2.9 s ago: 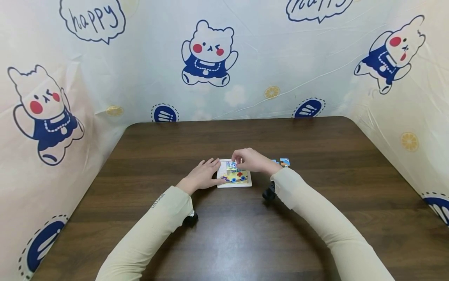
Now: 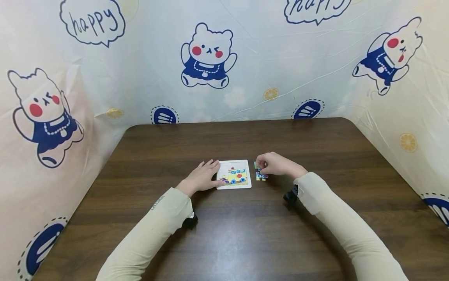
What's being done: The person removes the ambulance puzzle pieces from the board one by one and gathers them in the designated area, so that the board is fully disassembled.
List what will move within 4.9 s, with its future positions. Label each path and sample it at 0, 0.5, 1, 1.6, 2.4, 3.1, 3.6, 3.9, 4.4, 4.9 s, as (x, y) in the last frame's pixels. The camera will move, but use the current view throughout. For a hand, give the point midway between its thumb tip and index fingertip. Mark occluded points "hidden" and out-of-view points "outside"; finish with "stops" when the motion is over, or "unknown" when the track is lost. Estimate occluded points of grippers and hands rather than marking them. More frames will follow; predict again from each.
blue, white and yellow puzzle piece: (234, 173) (234, 173) (234, 173) (234, 173) (234, 173) (233, 172) (234, 172) (235, 171) (242, 169) (257, 167)
right hand: (252, 171) (241, 167) (232, 169) (226, 173) (227, 172) (228, 169) (228, 169) (229, 168) (238, 166) (252, 164)

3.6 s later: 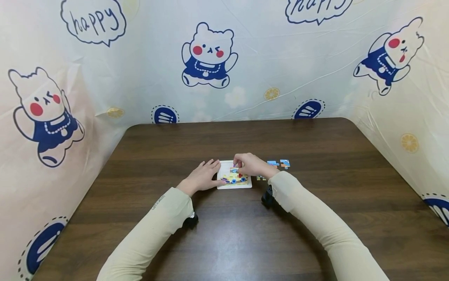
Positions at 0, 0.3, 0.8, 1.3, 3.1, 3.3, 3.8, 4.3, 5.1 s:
blue, white and yellow puzzle piece: (234, 172) (235, 171) (243, 169) (257, 167) (273, 176) stops
right hand: (229, 168) (230, 168) (239, 166) (253, 163) (269, 172) (269, 172) (264, 166) (253, 163) (238, 170)

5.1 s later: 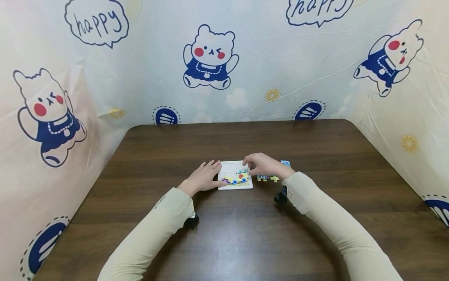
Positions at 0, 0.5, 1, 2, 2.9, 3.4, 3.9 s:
puzzle piece with red cross: (243, 174) (243, 174) (243, 174) (243, 173) (245, 171) (253, 166) (262, 165)
right hand: (239, 171) (236, 175) (235, 176) (235, 175) (240, 171) (248, 167) (257, 165)

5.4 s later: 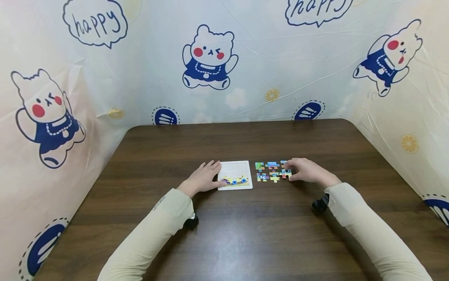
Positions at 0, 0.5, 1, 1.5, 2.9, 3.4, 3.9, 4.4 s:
right hand: (281, 175) (283, 176) (281, 176) (270, 169) (225, 174) (220, 181) stops

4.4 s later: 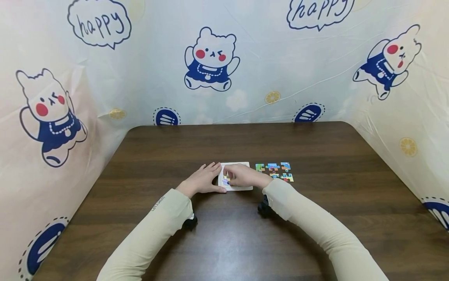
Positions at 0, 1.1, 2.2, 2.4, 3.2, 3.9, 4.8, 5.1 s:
yellow puzzle piece with purple streak: (227, 181) (233, 176) (260, 187) (263, 189) stops
right hand: (221, 180) (228, 173) (256, 184) (258, 186) (258, 189) (258, 189) (241, 178) (235, 180)

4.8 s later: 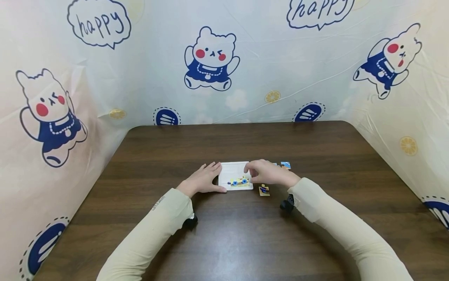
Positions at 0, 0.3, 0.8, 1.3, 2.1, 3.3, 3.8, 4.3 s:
yellow puzzle piece with blue wheel: (235, 183) (235, 183) (235, 183) (236, 182) (236, 181) (243, 177) (256, 175) (270, 181)
right hand: (241, 178) (235, 179) (231, 183) (232, 186) (232, 183) (241, 175) (254, 175) (268, 181)

